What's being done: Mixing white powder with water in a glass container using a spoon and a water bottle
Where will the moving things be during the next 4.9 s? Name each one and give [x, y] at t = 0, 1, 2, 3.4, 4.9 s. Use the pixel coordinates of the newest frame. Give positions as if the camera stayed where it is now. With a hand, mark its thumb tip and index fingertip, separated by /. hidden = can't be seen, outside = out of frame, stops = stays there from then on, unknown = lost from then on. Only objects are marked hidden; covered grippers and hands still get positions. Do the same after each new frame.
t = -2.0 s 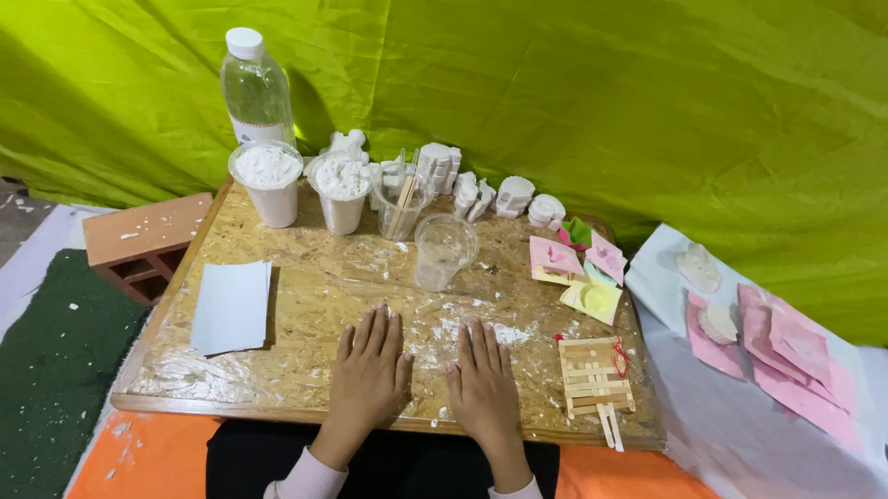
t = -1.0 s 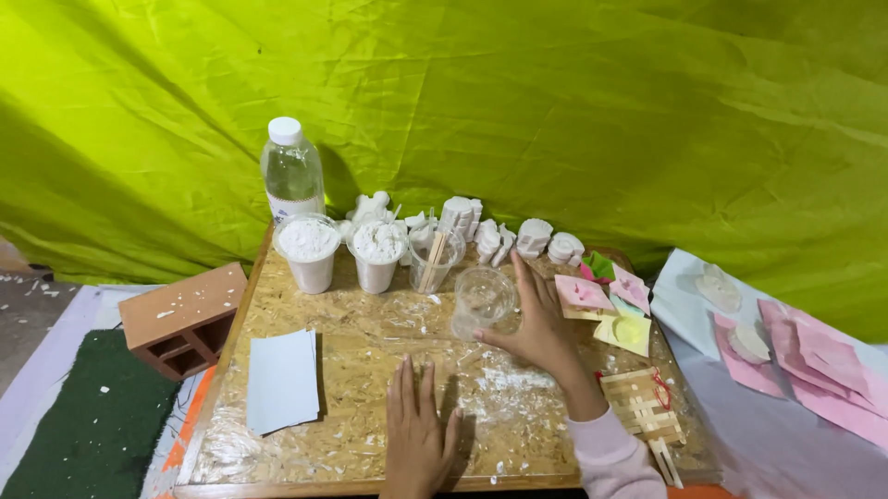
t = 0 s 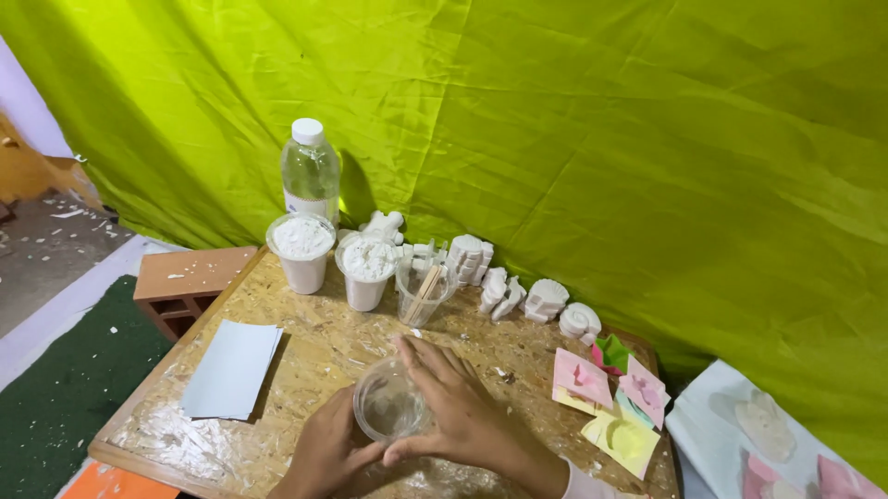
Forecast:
clear plastic mixing cup: [393, 403] [436, 394] [448, 401] stops
plastic cup of white powder: [366, 270] [384, 266] [403, 326] stops
clear plastic spoon: [404, 255] [404, 255] [424, 299] [447, 302] [445, 310]
left hand: [401, 446]/[375, 384] [442, 427]/[401, 374] [451, 439]/[414, 381] stops
right hand: [384, 462]/[397, 336] [375, 285]/[397, 223] [400, 363]/[404, 273] [478, 277]/[468, 277] [476, 287]/[466, 295]

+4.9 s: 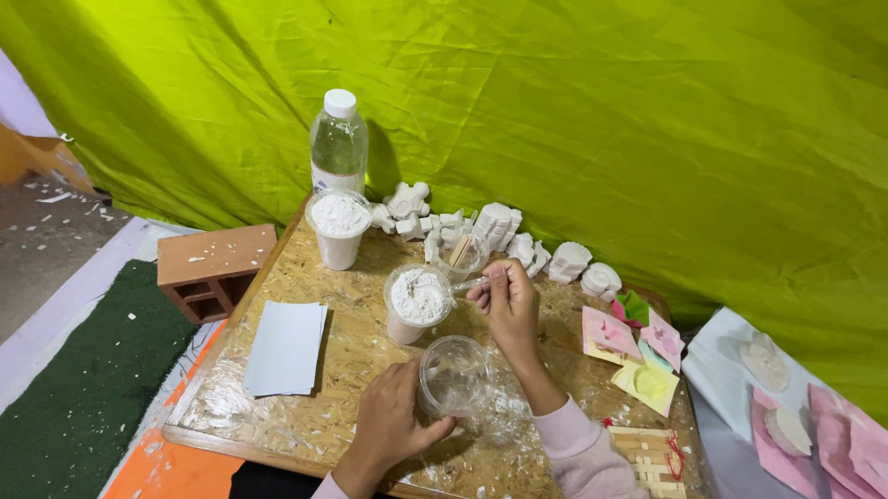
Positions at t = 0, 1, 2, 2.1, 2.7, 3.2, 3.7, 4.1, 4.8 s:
clear plastic mixing cup: [454, 378] [454, 379] [454, 379] [454, 378] [436, 367] [436, 374] stops
clear plastic spoon: [465, 286] [458, 282] [459, 288] [453, 291] [463, 289] [460, 381] [490, 307] [459, 296] [457, 300]
right hand: [492, 270]/[482, 277] [483, 270]/[473, 274] [497, 275]/[485, 279] [499, 275]/[487, 277] [519, 277]/[505, 280] [489, 382]/[482, 379] [550, 306]/[537, 301] [487, 303]/[479, 298] [481, 300]/[474, 292]

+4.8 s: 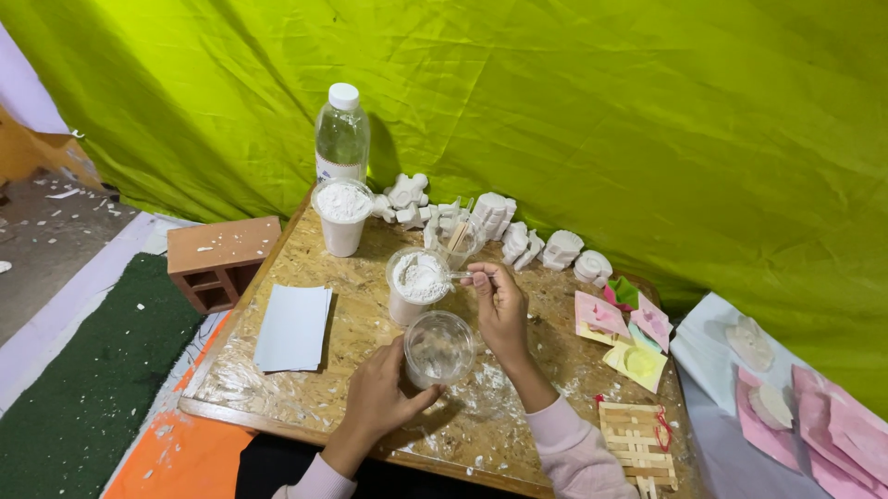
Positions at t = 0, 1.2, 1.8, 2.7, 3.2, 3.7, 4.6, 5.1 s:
clear plastic mixing cup: [437, 351] [436, 344] [450, 340] [454, 335] [455, 335] [455, 330] [453, 328] [447, 329]
clear plastic spoon: [454, 276] [459, 274] [459, 267] [456, 270] [456, 266] [462, 262] [458, 263] [473, 271]
left hand: [445, 388]/[412, 334] [442, 388]/[413, 327] [449, 381]/[426, 327] [460, 384]/[421, 321] [458, 391]/[431, 315] [459, 384]/[436, 320] [453, 376]/[435, 321] [449, 375]/[429, 322]
right hand: [476, 275]/[470, 269] [484, 269]/[473, 267] [485, 259]/[474, 260] [482, 263]/[470, 265] [488, 255]/[474, 257] [488, 253]/[476, 256] [500, 257]/[488, 255] [527, 259]/[514, 258]

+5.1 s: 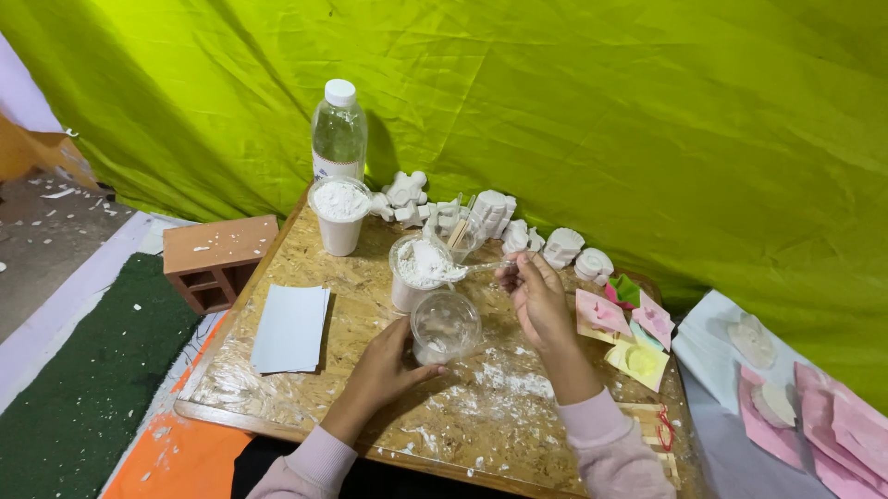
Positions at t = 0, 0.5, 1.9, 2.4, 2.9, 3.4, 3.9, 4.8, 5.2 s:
clear plastic spoon: [470, 269] [459, 346] [458, 261] [458, 257] [461, 254] [478, 278] [457, 332] stops
right hand: [525, 257]/[513, 256] [479, 356]/[470, 344] [488, 249]/[474, 252] [504, 246]/[489, 247] [511, 246]/[497, 246] [536, 263]/[520, 264] [479, 330]/[471, 329] [462, 330]/[460, 321] [478, 231]/[473, 225]

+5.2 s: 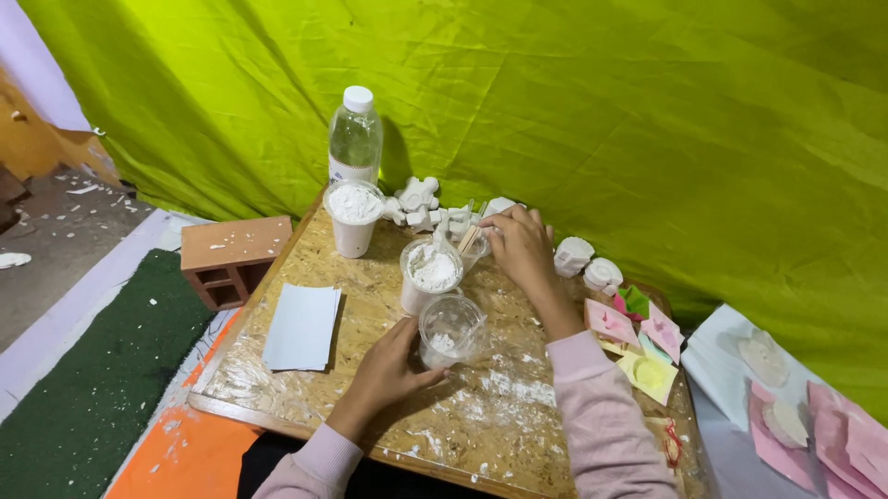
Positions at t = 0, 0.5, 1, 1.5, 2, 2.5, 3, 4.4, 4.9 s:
plastic cup of white powder: [429, 274] [429, 274] [429, 274] [427, 267] [417, 256] [415, 237] [416, 238] [419, 223] [419, 223]
wooden craft sticks: [468, 240] [468, 240] [464, 240] [465, 238] [468, 238] [463, 232] [470, 239] [495, 224] [496, 226]
left hand: [447, 380]/[433, 322] [446, 394]/[422, 323] [401, 318]/[386, 290] [432, 305]/[413, 262] [425, 287]/[403, 253] [421, 269]/[399, 238] [417, 273]/[392, 233] [487, 239]/[494, 228] [485, 243]/[488, 234]
right hand: [489, 237]/[484, 231] [466, 232]/[472, 226] [474, 232]/[479, 227] [473, 236]/[478, 229] [475, 240]/[475, 233] [473, 232]/[471, 227] [487, 234]/[485, 232] stops

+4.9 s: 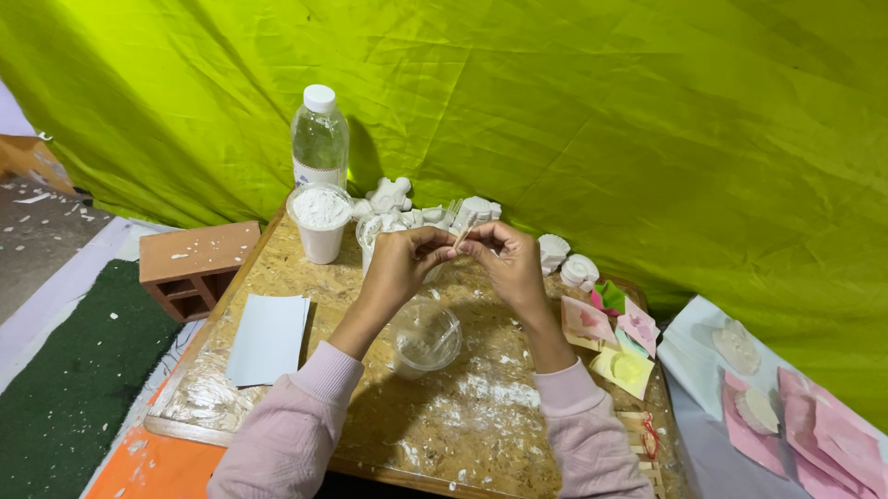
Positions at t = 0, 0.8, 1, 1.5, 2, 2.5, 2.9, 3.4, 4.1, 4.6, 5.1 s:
wooden craft sticks: [462, 237] [455, 247] [456, 248] [452, 262] [453, 261] [451, 256] [451, 245] [468, 246] [445, 246] [440, 244] hidden
left hand: [456, 251]/[459, 241] [451, 258]/[453, 249] [452, 260]/[456, 249] [451, 255]/[455, 251] [450, 248]/[460, 246] [452, 242]/[459, 239] [451, 233]/[452, 228] [424, 236]/[432, 219] [360, 331]/[370, 321] [351, 353]/[361, 343] [360, 397]/[361, 387]
right hand: [456, 240]/[461, 233] [462, 241]/[458, 237] [464, 241]/[458, 238] [457, 243]/[454, 240] [463, 233]/[457, 234] [456, 227]/[452, 225] [450, 226]/[459, 218] [488, 223]/[500, 199] [453, 235]/[452, 228] [455, 231]/[456, 229] [300, 108]/[319, 77]

